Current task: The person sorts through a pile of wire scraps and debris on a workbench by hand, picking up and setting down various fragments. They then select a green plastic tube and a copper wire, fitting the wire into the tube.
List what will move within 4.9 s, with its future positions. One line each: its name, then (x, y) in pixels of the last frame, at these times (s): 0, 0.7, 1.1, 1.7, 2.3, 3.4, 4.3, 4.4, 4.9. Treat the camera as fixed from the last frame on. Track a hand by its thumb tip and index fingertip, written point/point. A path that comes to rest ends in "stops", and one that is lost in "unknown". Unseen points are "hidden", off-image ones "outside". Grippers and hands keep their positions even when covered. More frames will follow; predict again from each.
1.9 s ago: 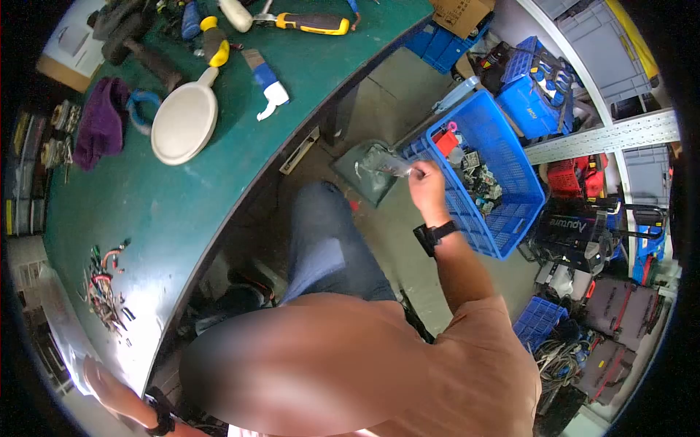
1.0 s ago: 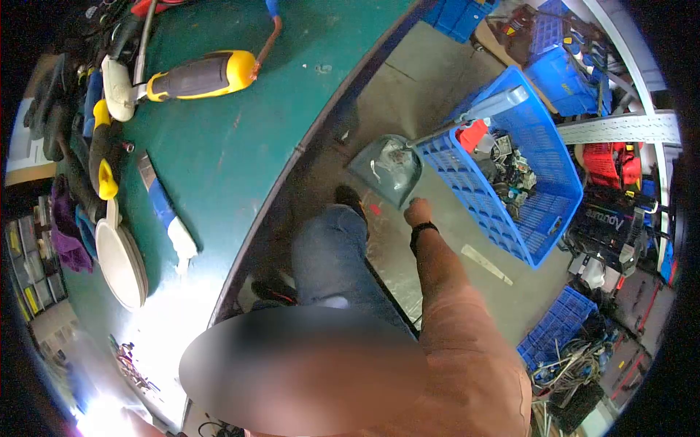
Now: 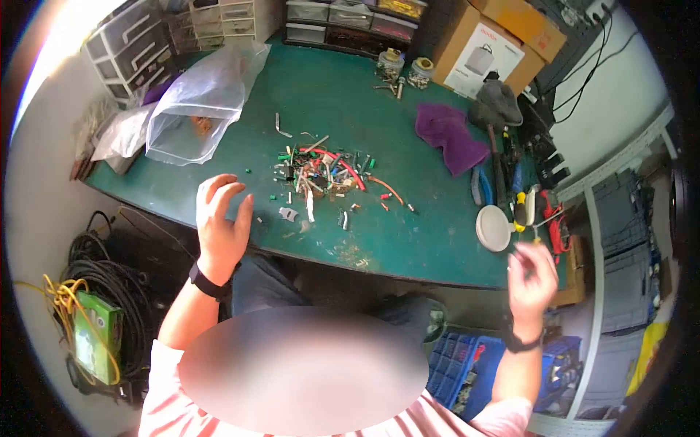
thick red wire: (342, 164) (329, 154) (333, 152) (387, 169) (389, 165) hidden (364, 179) stops
right hand: (513, 256)/(518, 247) (345, 161)/(342, 156) (351, 160)/(345, 148) (386, 168)/(387, 166) (395, 170)/(384, 176) (359, 185)/(359, 181) (365, 169)/(356, 166) (365, 172)/(357, 167) (364, 180)/(357, 180)

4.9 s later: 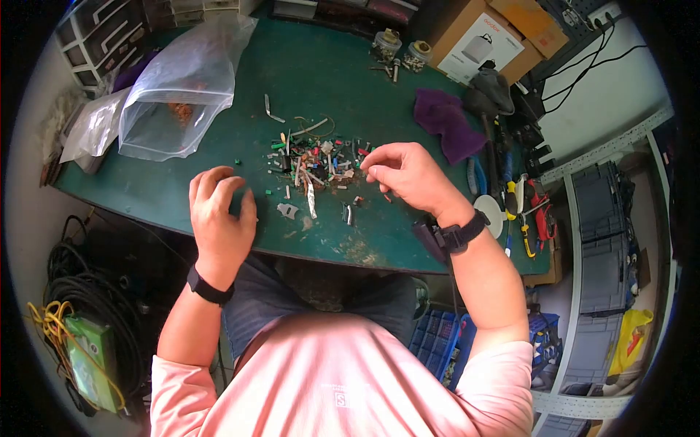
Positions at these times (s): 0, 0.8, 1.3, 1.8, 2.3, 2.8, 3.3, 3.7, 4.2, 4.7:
small copper wire scrap: (364, 173) (343, 189) hidden hidden hidden hidden hidden hidden hidden hidden
small copper wire scrap: hidden hidden hidden hidden hidden hidden (335, 146) (315, 171) (298, 192) hidden
left hand: (245, 194)/(239, 181) (333, 197)/(331, 194) (303, 196)/(321, 185) (238, 191)/(246, 177) (239, 188)/(241, 179) (235, 186)/(238, 179) (248, 188)/(253, 182) (283, 176)/(304, 171) (295, 193)/(305, 179) (168, 110)/(174, 103)
right hand: (371, 173)/(362, 172) (352, 185)/(345, 186) (322, 198)/(315, 192) (325, 176)/(312, 167) (315, 160)/(312, 156) (316, 155)/(312, 150) (338, 148)/(335, 141) (322, 164)/(314, 158) (309, 194)/(299, 189) (322, 211)/(313, 199)

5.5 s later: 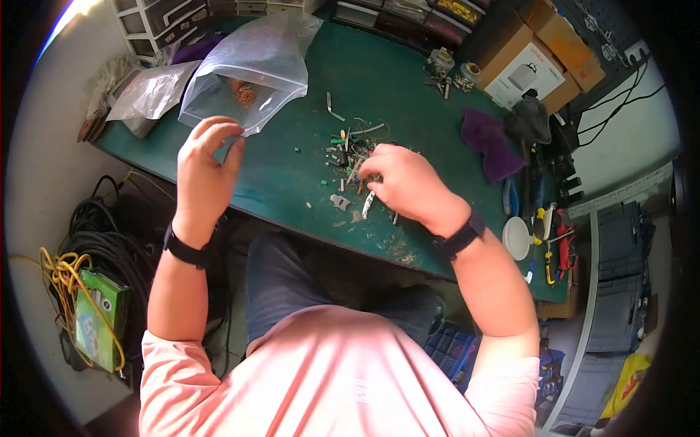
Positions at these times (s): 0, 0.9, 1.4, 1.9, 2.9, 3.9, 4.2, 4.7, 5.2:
short straight copper wire: hidden hidden (369, 182) (369, 182) (368, 202) (312, 165) stops
left hand: (237, 139)/(238, 129) (321, 193)/(325, 182) (348, 197)/(347, 186) (350, 198)/(350, 186) (360, 207)/(363, 198) (308, 171)/(309, 165) stops
right hand: (373, 181)/(366, 174) (384, 173)/(382, 170) (390, 185)/(389, 179) (391, 183)/(392, 177) (388, 200)/(386, 192) (443, 173)/(439, 166) (432, 173)/(424, 160) (440, 192)/(437, 183) (422, 167)/(418, 158)

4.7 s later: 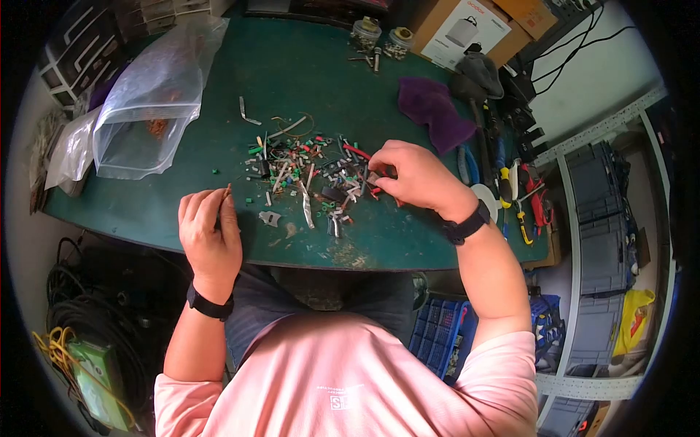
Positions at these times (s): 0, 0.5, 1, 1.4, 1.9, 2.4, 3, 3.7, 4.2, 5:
bent gray strip: (244, 115) (244, 115) (244, 115) (244, 115) (244, 115) (244, 115) (244, 115) (242, 110) (244, 148) hidden
right hand: (380, 180)/(376, 170) (353, 158)/(346, 148) (306, 169)/(299, 164) (307, 170)/(300, 164) (313, 159)/(300, 154) (317, 143)/(313, 146) (389, 77)/(388, 70) (255, 119)/(256, 112) (274, 144)/(271, 143) (278, 160)/(277, 154)

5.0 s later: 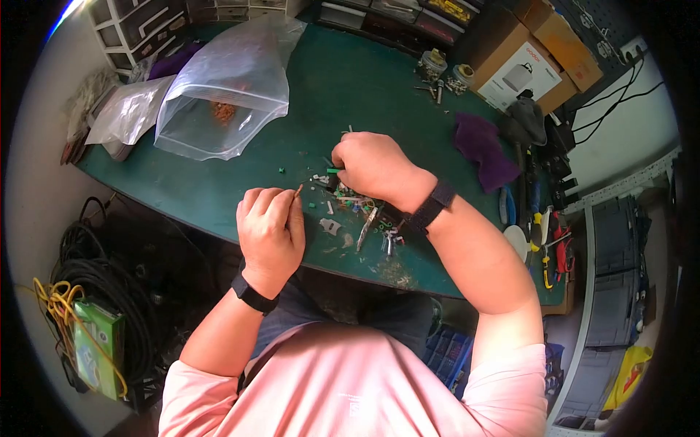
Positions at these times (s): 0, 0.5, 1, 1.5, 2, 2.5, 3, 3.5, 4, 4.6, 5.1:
short straight copper wire: (299, 190) (298, 190) (282, 184) hidden hidden hidden hidden hidden hidden hidden hidden
green plastic tube: (332, 170) (367, 183) (424, 210) (481, 269) (462, 281) (390, 285) (318, 225) (309, 211) (311, 210) (312, 209) (320, 211)
left hand: (294, 199)/(295, 195) (295, 200)/(294, 195) (280, 194)/(281, 192) (229, 111)/(222, 109) (214, 109)/(201, 98) (389, 294)/(387, 279) (317, 231)/(318, 223) (304, 215)/(305, 208) (307, 215)/(307, 209) stops
right hand: (345, 172)/(344, 166) (375, 185)/(369, 178) (426, 215)/(426, 206) (476, 272)/(485, 269) (461, 286)/(468, 282) (401, 294)/(406, 283) (425, 210)/(426, 204) (426, 200)/(422, 201) (429, 195)/(426, 188) (434, 177)/(430, 172) (393, 168)/(386, 160)

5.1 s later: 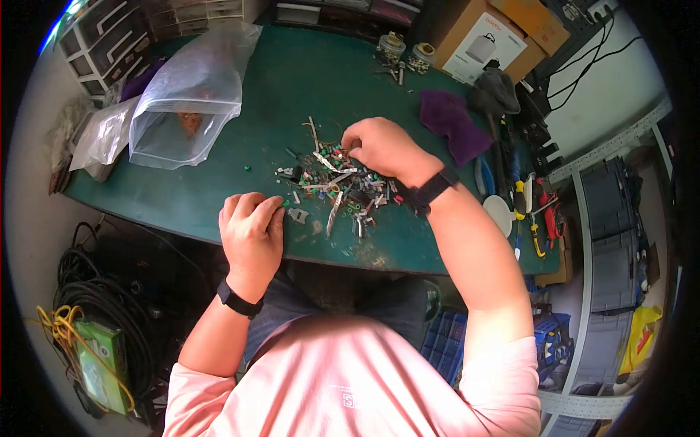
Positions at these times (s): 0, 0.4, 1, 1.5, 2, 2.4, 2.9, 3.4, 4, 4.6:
tuft of copper strands: hidden hidden (360, 135) (357, 145) (278, 142) (308, 168) (319, 180) (370, 158) (157, 185) hidden
left hand: (276, 211)/(276, 199) (278, 210)/(277, 199) (278, 210)/(277, 200) (275, 213)/(275, 206) (279, 212)/(275, 202) (280, 209)/(274, 197) (306, 186)/(305, 182) (278, 197)/(276, 173) (278, 218)/(271, 202) (280, 222)/(274, 215)
right hand: (356, 152)/(349, 145) (352, 152)/(348, 149) (361, 136)/(359, 137) (360, 147)/(359, 147) (283, 139)/(278, 143) (311, 166)/(306, 169) (324, 171)/(320, 173) (371, 160)/(370, 159) (171, 183)/(170, 177) (229, 150)/(224, 141)

